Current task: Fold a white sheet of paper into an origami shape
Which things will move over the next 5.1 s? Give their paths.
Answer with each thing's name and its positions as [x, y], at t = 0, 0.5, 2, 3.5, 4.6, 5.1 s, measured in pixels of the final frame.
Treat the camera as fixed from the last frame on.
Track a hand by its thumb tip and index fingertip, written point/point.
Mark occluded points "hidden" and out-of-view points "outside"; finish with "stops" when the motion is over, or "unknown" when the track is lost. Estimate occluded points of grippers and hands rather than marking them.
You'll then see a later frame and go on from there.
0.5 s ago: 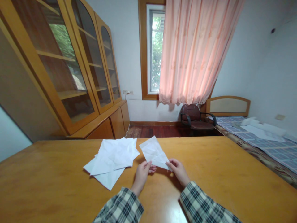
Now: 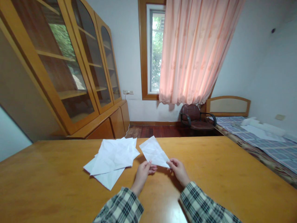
folded white paper: [155, 153] [152, 152] [158, 165] [158, 166] [156, 161] [154, 159]
left hand: [152, 160]/[154, 166] [151, 159]/[153, 165] [150, 160]/[149, 155] [154, 163]/[156, 162] [154, 163]/[154, 163] [153, 162]/[153, 161]

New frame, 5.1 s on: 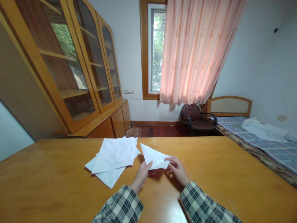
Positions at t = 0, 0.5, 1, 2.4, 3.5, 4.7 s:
folded white paper: [155, 158] [154, 157] [155, 158] [157, 159] [163, 159] [160, 157]
left hand: [154, 161]/[154, 160] [156, 163]/[156, 162] [156, 162]/[159, 165] [158, 165]/[159, 170] [161, 168]/[162, 170] [159, 166]/[159, 170]
right hand: [168, 163]/[165, 161] [168, 161]/[167, 161] [170, 160]/[170, 163] [171, 158]/[174, 157] [164, 165]/[164, 173] [172, 158]/[174, 170]

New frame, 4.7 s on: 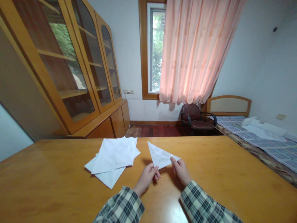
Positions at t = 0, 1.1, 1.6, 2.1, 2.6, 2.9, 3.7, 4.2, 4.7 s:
folded white paper: [160, 157] [159, 155] [158, 154] [158, 154] [159, 156] [159, 155] [149, 161] stops
left hand: [159, 166]/[159, 170] [156, 163]/[157, 167] [154, 161]/[155, 167] [154, 161]/[154, 167] [154, 162]/[154, 168] [155, 162]/[154, 165] [151, 160]/[153, 160] [154, 163]/[155, 162] [154, 162]/[155, 162]
right hand: [172, 157]/[174, 169] [177, 154]/[176, 164] [175, 155]/[175, 164] [176, 155]/[175, 164] [171, 158]/[170, 163] [170, 159]/[167, 160] [162, 167]/[159, 165] [164, 165]/[160, 165] [162, 169]/[160, 167]

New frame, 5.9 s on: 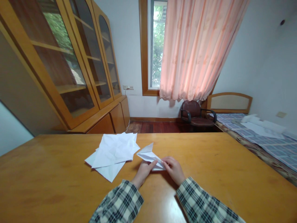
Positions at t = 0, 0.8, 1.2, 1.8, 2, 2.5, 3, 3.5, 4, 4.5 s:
folded white paper: [151, 157] [151, 160] [153, 161] [154, 161] [155, 162] [158, 163] [159, 165] [158, 165] [159, 163] [164, 162]
left hand: [157, 160]/[156, 159] [157, 165]/[158, 158] [160, 164]/[158, 152] [158, 159]/[157, 151] [157, 159]/[156, 151] [156, 161]/[156, 151] [155, 163]/[157, 154] [154, 159]/[156, 155] [152, 162]/[156, 154] [147, 156]/[150, 151]
right hand: [163, 162]/[161, 163] [162, 165]/[158, 159] [163, 169]/[158, 154] [164, 168]/[158, 154] [165, 168]/[158, 155] [165, 164]/[160, 156] [164, 164]/[160, 155] [165, 166]/[160, 156] [166, 162]/[163, 157] [170, 159]/[169, 155]

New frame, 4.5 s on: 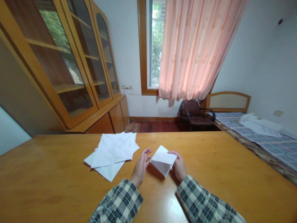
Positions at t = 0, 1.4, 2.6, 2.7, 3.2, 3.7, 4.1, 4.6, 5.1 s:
folded white paper: [163, 161] [161, 171] [159, 165] [157, 162] [157, 163] [159, 158] [158, 157] [159, 155] [158, 154]
left hand: [147, 155]/[150, 150] [155, 158]/[156, 163] [156, 159]/[157, 160] [154, 158]/[155, 158] [154, 158]/[154, 158] [155, 159]/[155, 160] [153, 157]/[153, 158] stops
right hand: [169, 158]/[169, 154] [165, 164]/[164, 162] [165, 159]/[164, 154] [166, 157]/[165, 151] [165, 156]/[163, 156] [168, 154]/[167, 154] [165, 157]/[162, 154] [165, 156]/[163, 155] [163, 158]/[161, 155]

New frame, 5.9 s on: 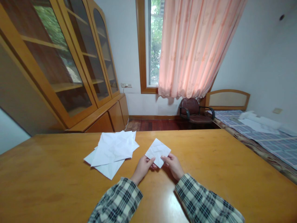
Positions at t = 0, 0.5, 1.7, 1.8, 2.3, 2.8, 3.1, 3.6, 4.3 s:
left hand: [156, 158]/[156, 161] [154, 156]/[154, 159] [149, 153]/[150, 157] [149, 153]/[150, 157] [146, 153]/[148, 150] [150, 158]/[153, 156] [156, 164]/[159, 160] [151, 165]/[159, 160] [149, 165]/[157, 160]
right hand: [163, 156]/[160, 155] [167, 152]/[165, 154] [165, 154]/[164, 157] [165, 154]/[164, 158] [167, 154]/[166, 157] [166, 155]/[166, 154] [167, 156]/[166, 155] [167, 158]/[165, 156] [167, 159]/[163, 157]

